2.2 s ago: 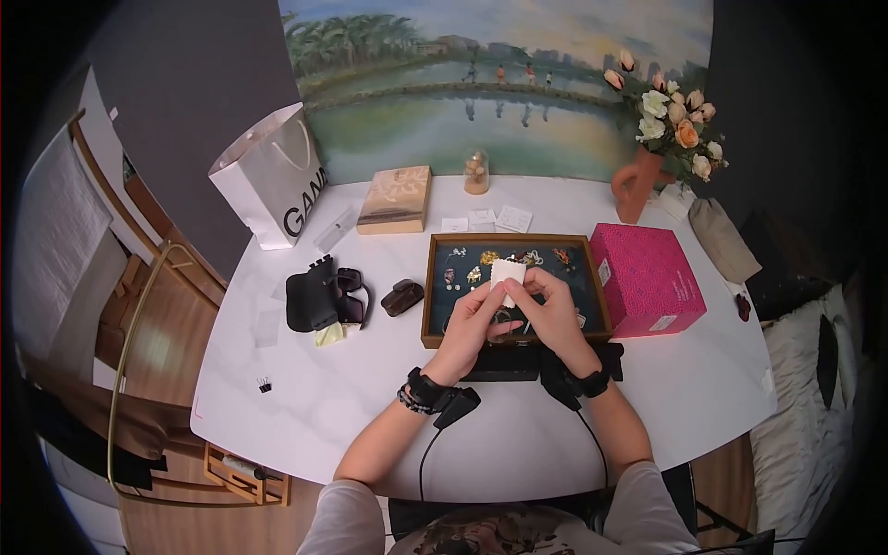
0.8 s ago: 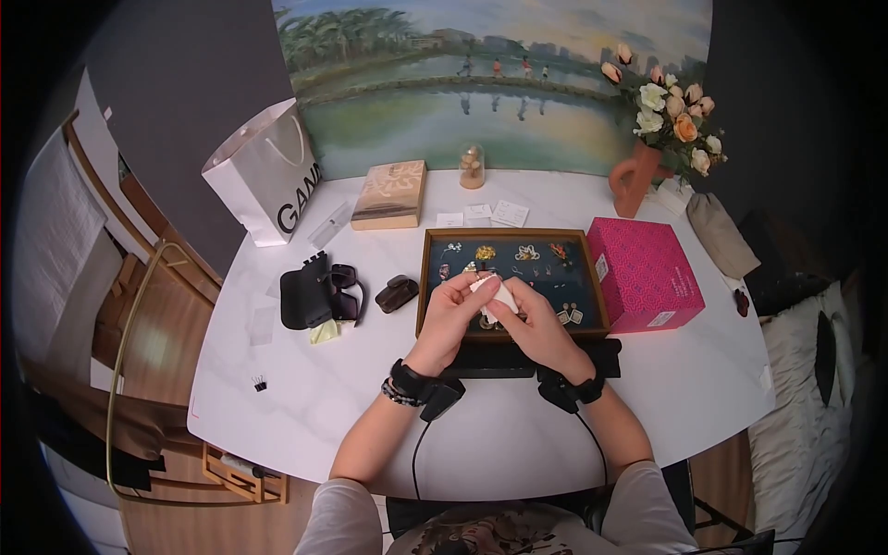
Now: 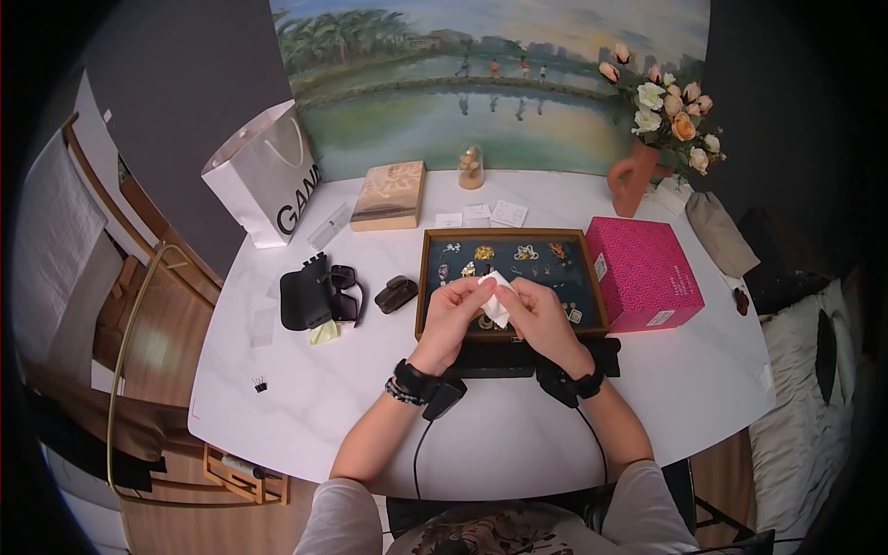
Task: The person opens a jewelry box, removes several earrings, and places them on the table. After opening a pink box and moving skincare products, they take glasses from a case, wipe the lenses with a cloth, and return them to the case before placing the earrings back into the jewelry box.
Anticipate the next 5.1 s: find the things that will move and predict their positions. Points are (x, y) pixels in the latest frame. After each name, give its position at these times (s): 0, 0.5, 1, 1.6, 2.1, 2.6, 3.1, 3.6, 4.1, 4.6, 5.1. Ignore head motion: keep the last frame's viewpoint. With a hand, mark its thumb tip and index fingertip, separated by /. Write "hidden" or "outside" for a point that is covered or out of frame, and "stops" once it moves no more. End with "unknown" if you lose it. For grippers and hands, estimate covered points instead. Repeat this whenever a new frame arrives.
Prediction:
white cleaning cloth: (495, 301) (495, 294) (496, 295) (493, 303) (499, 285) (492, 282) (505, 279) (510, 305) (500, 286) (478, 312) (491, 296)
thin metal-framed eyeglasses: hidden hidden hidden hidden hidden (492, 320) (485, 294) (476, 288) (475, 285) stops
left hand: (487, 283)/(494, 288) (485, 282)/(499, 286) (487, 280)/(498, 278) (485, 285)/(496, 290) (483, 280)/(494, 275) (474, 270)/(491, 269) (481, 279)/(485, 251) (475, 272)/(455, 247) (489, 291)/(457, 255) (444, 258)/(461, 250) (478, 282)/(452, 245)
right hand: (500, 294)/(504, 306) (497, 294)/(506, 309) (501, 293)/(501, 297) (500, 298)/(505, 308) (499, 295)/(492, 293) (516, 279)/(509, 271) (526, 275)/(524, 265) (515, 288)/(503, 276) (510, 292)/(502, 264) (500, 318)/(480, 284) (502, 296)/(500, 268)

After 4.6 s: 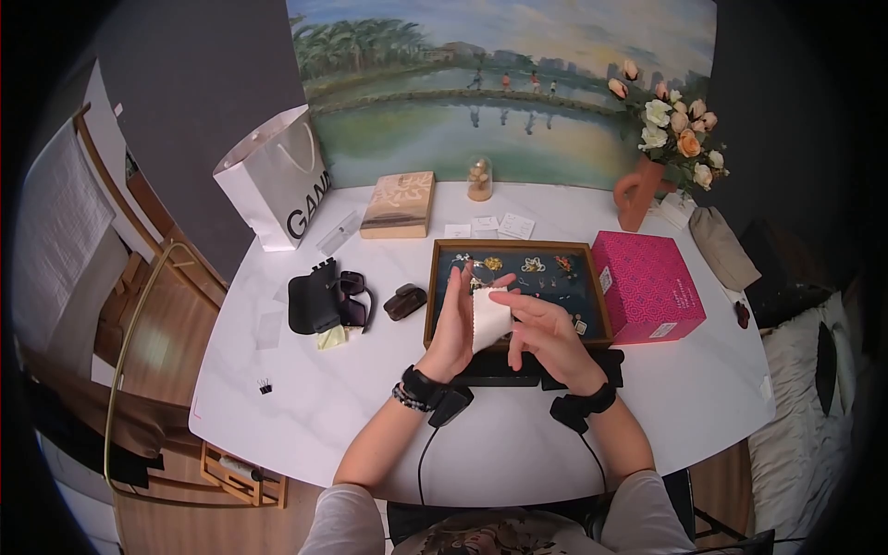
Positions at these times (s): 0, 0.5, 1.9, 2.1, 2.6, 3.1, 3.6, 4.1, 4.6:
white cleaning cloth: (490, 319) (501, 304) (507, 300) (513, 306) (508, 296) (512, 301) (508, 297) (506, 299) (502, 307)
thin metal-framed eyeglasses: (477, 287) (481, 289) (496, 282) (498, 286) (503, 281) hidden hidden hidden (503, 285)
left hand: (458, 266)/(472, 259) (489, 291)/(464, 255) (499, 291)/(507, 279) (496, 292)/(508, 296) (492, 289)/(505, 291) (500, 292)/(522, 297) (494, 291)/(515, 296) (493, 288)/(511, 293) (493, 287)/(512, 288)
right hand: (511, 325)/(492, 293) (512, 305)/(510, 278) (507, 304)/(501, 310) (509, 301)/(501, 303) (509, 303)/(501, 306) (515, 300)/(500, 296) (506, 308)/(497, 303) (519, 296)/(503, 309) (509, 308)/(499, 320)

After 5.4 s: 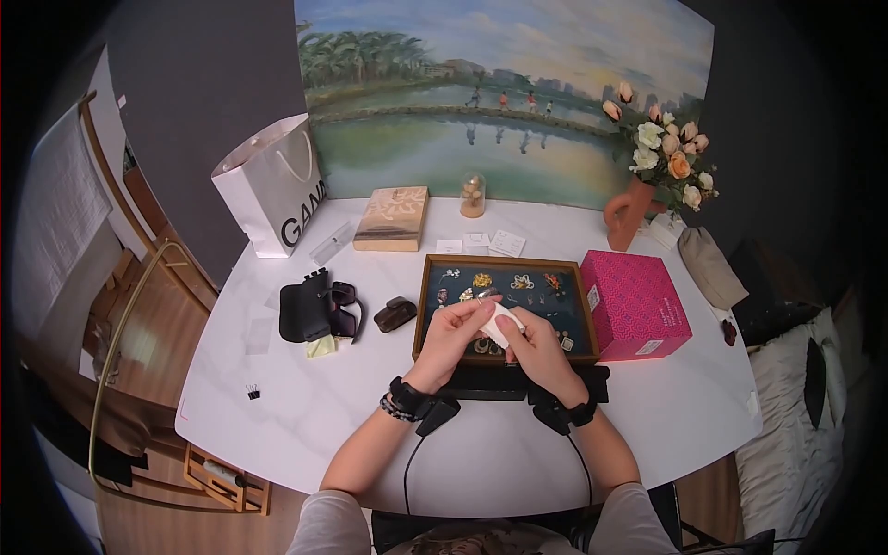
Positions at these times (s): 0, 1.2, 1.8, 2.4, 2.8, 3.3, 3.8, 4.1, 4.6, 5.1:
white cleaning cloth: (499, 323) (499, 325) (500, 320) (486, 330) (510, 308) (521, 317) (522, 299) (493, 310) (509, 308) (501, 315)
thin metal-framed eyeglasses: (488, 298) (496, 304) (483, 308) (472, 312) (478, 325) (485, 329) (504, 333) (506, 343) (502, 326) (498, 328)
left hand: (489, 307)/(500, 299) (487, 308)/(495, 315) (486, 310)/(495, 315) (458, 286)/(473, 278) (466, 290)/(478, 285) (467, 286)/(490, 284) (494, 313)/(511, 304) (498, 317)/(512, 307) (500, 319)/(505, 294) (503, 320)/(506, 290)
right hand: (501, 319)/(496, 328) (497, 324)/(495, 339) (495, 326)/(495, 340) (496, 323)/(495, 356) (510, 310)/(501, 307) (534, 302)/(522, 305) (531, 301)/(528, 295) (518, 312)/(512, 300) (512, 322)/(516, 307) (508, 315)/(507, 314)

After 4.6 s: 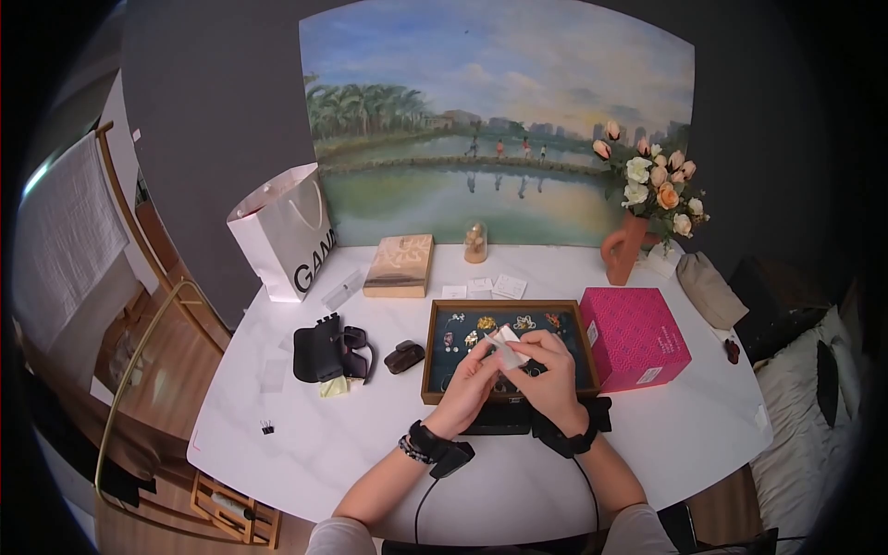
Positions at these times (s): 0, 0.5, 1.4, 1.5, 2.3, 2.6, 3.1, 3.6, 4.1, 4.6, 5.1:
white cleaning cloth: (506, 347) (500, 354) (512, 378) (512, 379) (495, 372) (490, 374) (499, 373) (504, 379) (501, 376) (504, 372) (478, 349)
thin metal-framed eyeglasses: (502, 364) (498, 366) (502, 360) (502, 361) (504, 366) (505, 367) (491, 379) (493, 383) (493, 379) (499, 363) (482, 380)
left hand: (499, 357)/(504, 335) (502, 358)/(505, 331) (493, 351)/(510, 348) (496, 353)/(510, 349) (491, 352)/(497, 354) (490, 350)/(493, 356) (496, 354)/(496, 356) (495, 353)/(502, 351) (489, 352)/(486, 329) (503, 359)/(519, 354) (463, 328)/(493, 335)
right hand: (510, 360)/(513, 346) (506, 354)/(506, 353) (505, 355)/(501, 364) (505, 356)/(502, 364) (500, 359)/(501, 360) (501, 362)/(501, 361) (507, 355)/(505, 359) (507, 355)/(507, 362) (509, 350)/(502, 352) (509, 354)/(497, 359) (482, 377)/(475, 362)

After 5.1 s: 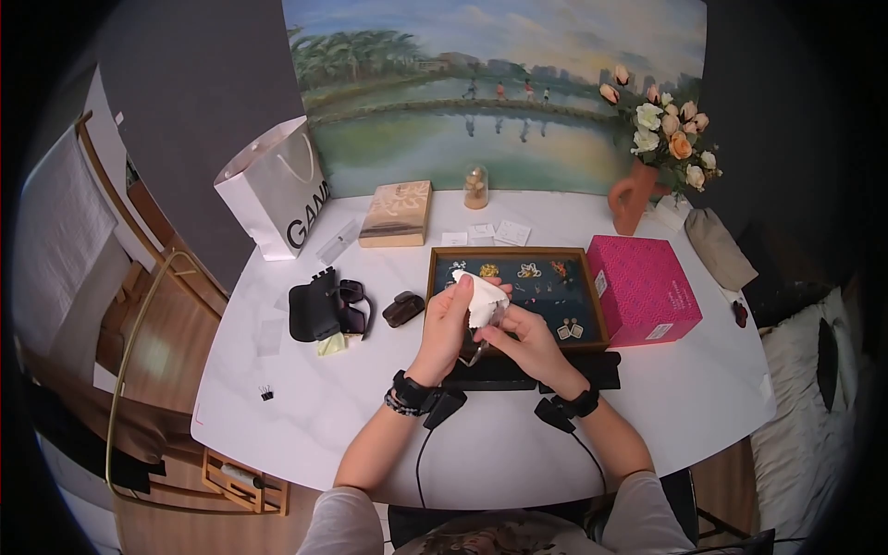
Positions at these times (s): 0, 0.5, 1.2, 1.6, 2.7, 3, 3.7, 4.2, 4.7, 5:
white cleaning cloth: (481, 298) (490, 297) (532, 364) (533, 373) (505, 345) stops
thin metal-framed eyeglasses: (486, 333) (522, 320) (549, 304) (534, 309) (518, 311) stops
left hand: (464, 275)/(497, 283) (466, 277)/(491, 293) (534, 340)/(546, 340) (544, 365)/(546, 360) (517, 334)/(518, 332) (516, 329)/(520, 340) (511, 343)/(519, 326) (516, 347)/(522, 335) (515, 335)/(517, 336) (514, 339)/(517, 336)
right hand: (485, 330)/(478, 313) (531, 292)/(508, 284) (573, 270)/(563, 264) (546, 277)/(539, 267) (522, 309)/(521, 295) stops

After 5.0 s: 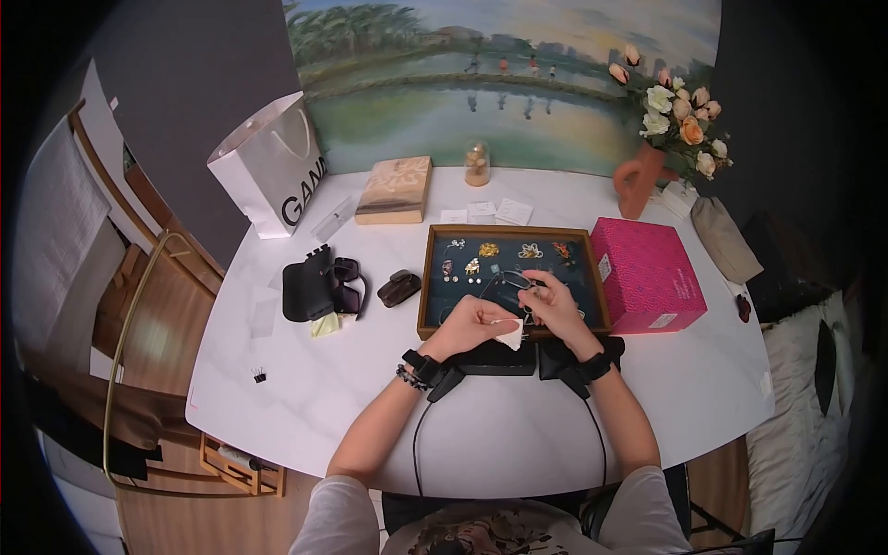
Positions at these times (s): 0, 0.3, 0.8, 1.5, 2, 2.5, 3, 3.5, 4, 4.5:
white cleaning cloth: (509, 334) (507, 332) (505, 338) (507, 324) (506, 324) (505, 324) (509, 325) (511, 331) (511, 322) (493, 297)
left hand: (514, 323)/(517, 320) (517, 321)/(514, 325) (514, 324)/(514, 327) (516, 319)/(518, 322) (516, 320)/(522, 317) (515, 319)/(521, 319) (514, 319)/(517, 316) (519, 327)/(522, 328) (516, 316)/(521, 317) (498, 290)/(507, 295)

